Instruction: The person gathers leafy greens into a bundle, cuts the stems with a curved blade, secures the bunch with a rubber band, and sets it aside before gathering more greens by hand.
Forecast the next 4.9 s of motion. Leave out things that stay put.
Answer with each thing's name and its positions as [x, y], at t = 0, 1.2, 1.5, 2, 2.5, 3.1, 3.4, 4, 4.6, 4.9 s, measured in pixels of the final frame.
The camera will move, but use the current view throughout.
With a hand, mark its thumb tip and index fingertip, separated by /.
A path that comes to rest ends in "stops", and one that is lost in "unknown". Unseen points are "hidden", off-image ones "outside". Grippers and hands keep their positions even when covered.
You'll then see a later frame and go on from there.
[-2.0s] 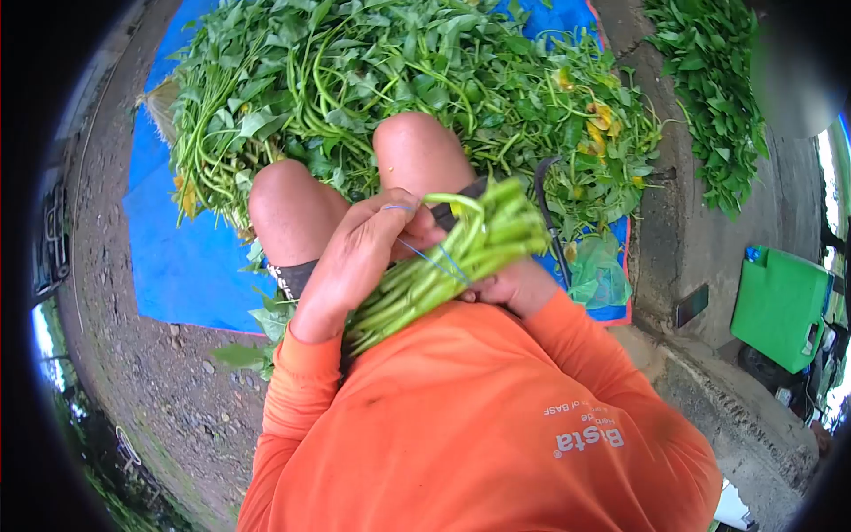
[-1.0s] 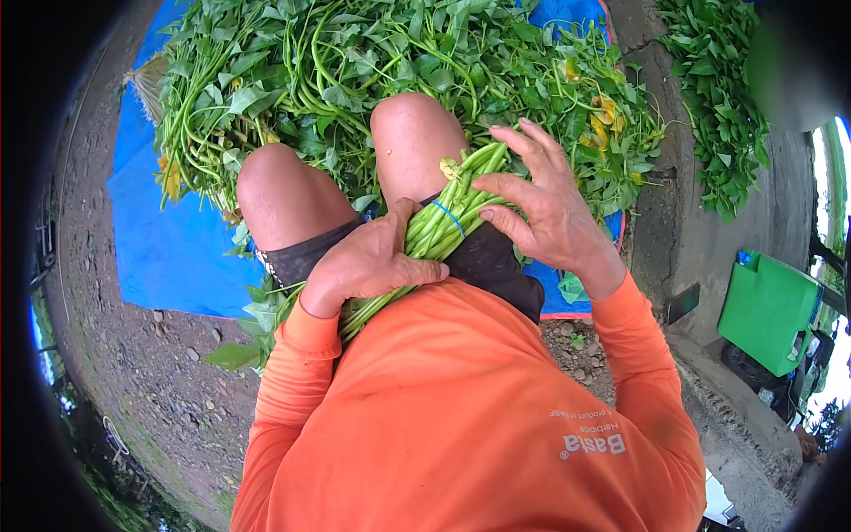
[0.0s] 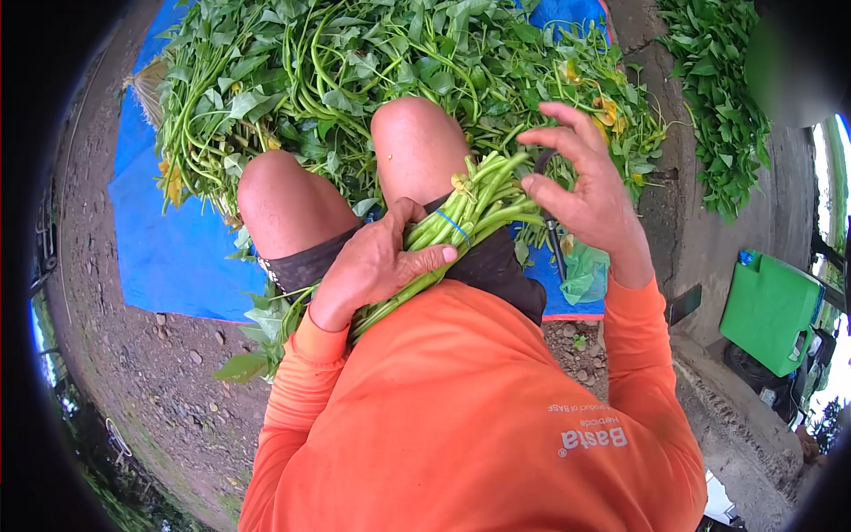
banded bundle of leafy greens: [419, 253] [393, 268] [362, 272] [367, 282] [288, 289] [406, 265] [406, 251] [356, 243] [100, 107] hidden
left hand: [460, 255]/[424, 226] [420, 295]/[427, 239] [354, 270]/[401, 239] [403, 299]/[414, 246] [367, 296]/[361, 193] [457, 272]/[460, 234] [459, 261]/[444, 229] [388, 243]/[401, 197] unknown
right hand: [524, 187]/[522, 161] [487, 144]/[491, 121] [443, 242]/[414, 195] [419, 140]/[368, 95] [291, 118]/[282, 91] [495, 191]/[491, 169] [480, 179]/[480, 166] [513, 149]/[485, 139] unknown

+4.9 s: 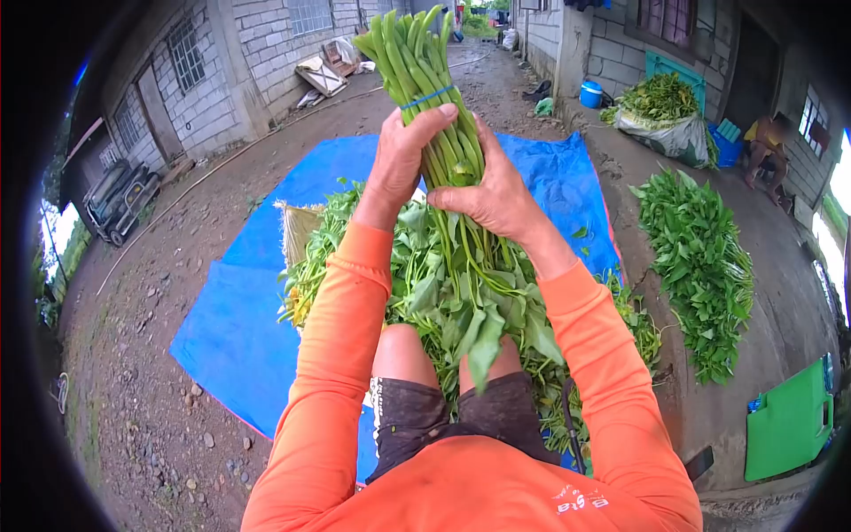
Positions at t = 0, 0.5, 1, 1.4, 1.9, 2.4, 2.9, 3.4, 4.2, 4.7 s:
banded bundle of leafy greens: [456, 180] [496, 228] [590, 233] [585, 235] [595, 232] [621, 270] [672, 296] [653, 302] [666, 310] [664, 317]
left hand: [448, 107]/[458, 100] [495, 175]/[505, 163] [582, 161]/[555, 135] [564, 141]/[550, 124] [606, 183]/[600, 171] [655, 212]/[650, 203] [713, 242]/[694, 199] [685, 291]/[661, 231] [665, 272]/[672, 242] [656, 277]/[661, 262]
right hand: [430, 199]/[459, 122] [557, 223]/[560, 196] [576, 239]/[606, 191] [571, 240]/[608, 192] [579, 243]/[621, 197] [605, 267]/[640, 215] [644, 311]/[665, 274] [626, 302]/[661, 275] [667, 333]/[651, 281] [674, 364]/[639, 309]

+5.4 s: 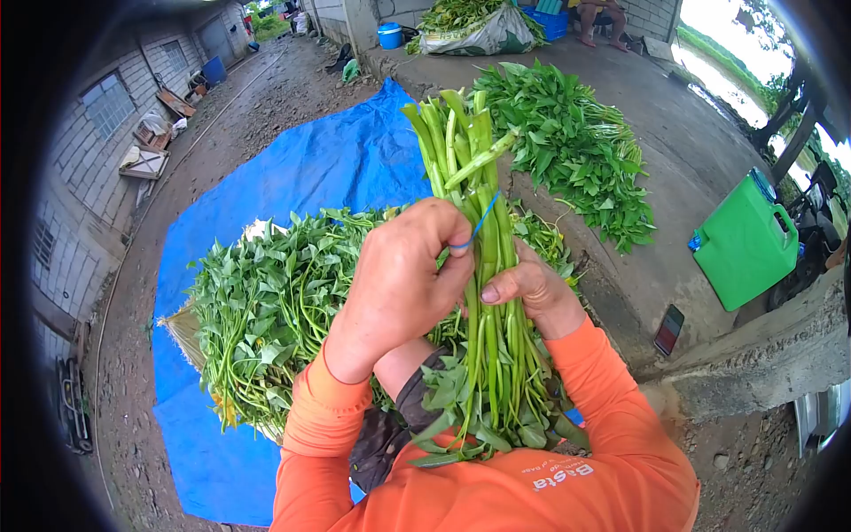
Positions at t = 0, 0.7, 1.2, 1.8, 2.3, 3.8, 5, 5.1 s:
banded bundle of leafy greens: [489, 279] [505, 225] [491, 245] [525, 262] [532, 227] [598, 109] hidden hidden
left hand: [461, 248]/[444, 252] [502, 244]/[436, 188] [387, 97]/[432, 85] [407, 125]/[374, 113] [553, 155]/[534, 146] [387, 285]/[380, 277] [465, 450]/[461, 420] [390, 423]/[381, 392]
right hand: [492, 298]/[453, 257] [482, 223]/[519, 190] [459, 251]/[487, 204] [509, 262]/[535, 227] [499, 227]/[535, 195] [617, 81]/[641, 102] [409, 274]/[407, 260] [365, 293]/[364, 277]

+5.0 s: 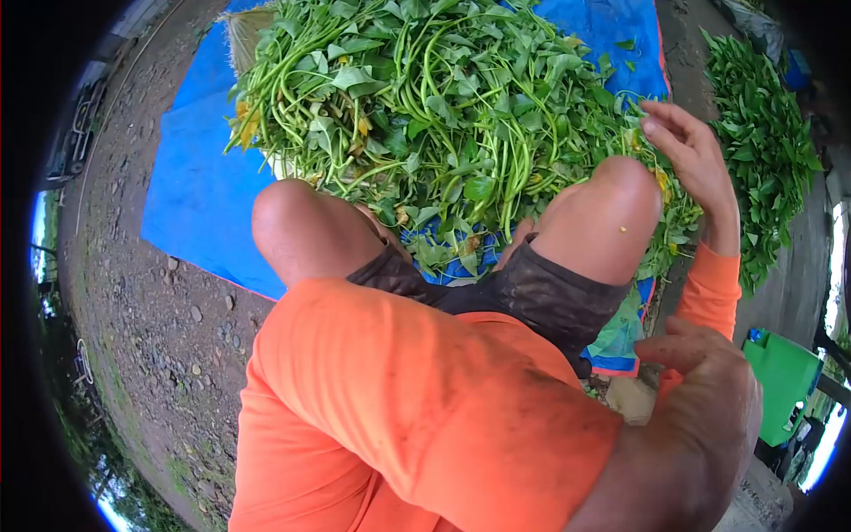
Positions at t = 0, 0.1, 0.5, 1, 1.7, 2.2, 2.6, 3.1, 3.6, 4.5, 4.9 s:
loose bunch of leafy green stems: hidden hidden [426, 76] [461, 40] outside [441, 48] [439, 48] [436, 43] [460, 62] [431, 34] [358, 20]
left hand: [647, 408]/[667, 368] [610, 317]/[631, 261] [348, 40]/[333, 39] [317, 55]/[307, 50] [481, 10]/[484, 23] [438, 32]/[460, 49] [429, 40]/[451, 57] [421, 35]/[443, 50] [449, 53]/[466, 69] [418, 21]/[435, 35] outside/[371, 0]
right hand: [651, 124]/[645, 106] [589, 92]/[586, 75] [433, 94]/[433, 95] [457, 51]/[462, 57] [474, 47]/[470, 34] [547, 54]/[537, 27] [604, 75]/[588, 55] [648, 75]/[638, 61] [494, 90]/[488, 83] [469, 172]/[465, 186] [623, 136]/[629, 131]

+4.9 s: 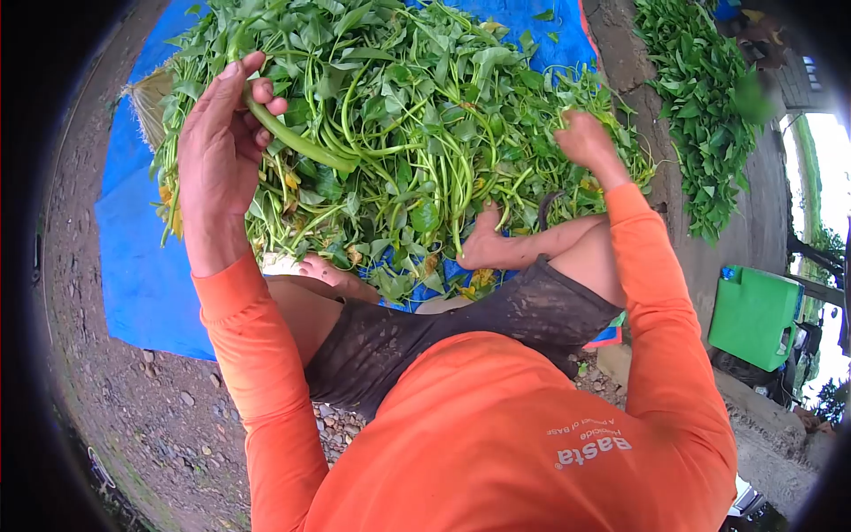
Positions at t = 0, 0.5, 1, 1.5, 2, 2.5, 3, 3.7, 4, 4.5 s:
loose bunch of leafy green stems: [250, 93] [243, 113] [213, 103] [256, 107] [353, 97] [376, 121] [327, 133] [251, 126] [206, 141] [195, 150]
left hand: [231, 69]/[260, 61] [228, 90]/[253, 82] [203, 91]/[235, 96] [256, 108]/[285, 102] [351, 113]/[370, 110] [384, 137]/[390, 146] [325, 121]/[335, 126] [237, 110]/[256, 111] [190, 120]/[207, 117] [205, 118]/[206, 124]
right hand: [565, 127]/[569, 119] [473, 154]/[471, 142] [584, 117]/[560, 92] [490, 174]/[487, 144] [407, 227]/[405, 189] [398, 124]/[398, 124] [454, 159]/[441, 153] [400, 258]/[398, 242] [428, 266]/[425, 252] [449, 131]/[451, 116]

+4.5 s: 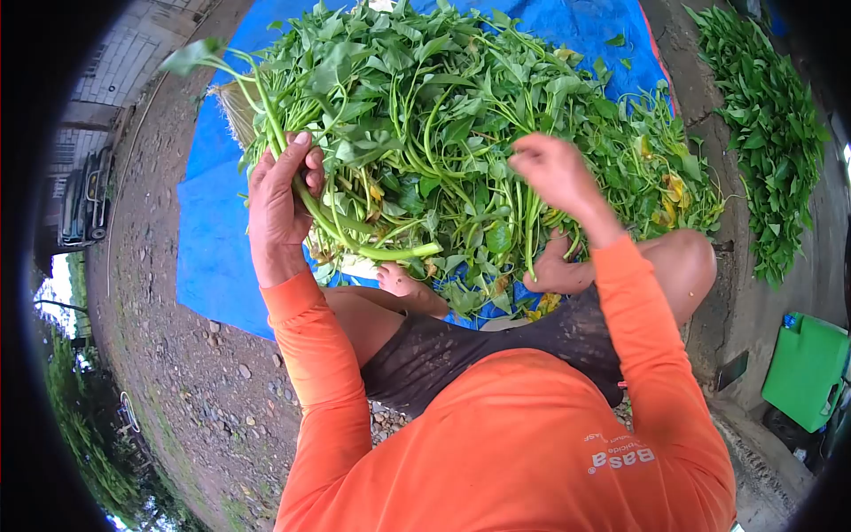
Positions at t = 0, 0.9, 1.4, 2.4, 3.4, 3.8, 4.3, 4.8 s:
loose bunch of leafy green stems: [289, 160] [307, 159] [371, 144] [427, 154] [393, 152] [355, 191] [359, 190] [352, 173]
left hand: [298, 135]/[298, 139] [339, 160]/[330, 158] [400, 158]/[393, 162] [442, 190]/[438, 188] [428, 165]/[411, 171] [374, 187]/[377, 198] [378, 187]/[378, 202] [371, 177]/[375, 196]
right hand: [518, 160]/[520, 145] [474, 127]/[473, 100] [443, 175]/[442, 136] [459, 172]/[431, 154] [406, 115]/[407, 106] [449, 224]/[453, 222] [453, 249]/[460, 259] [550, 199]/[557, 175]

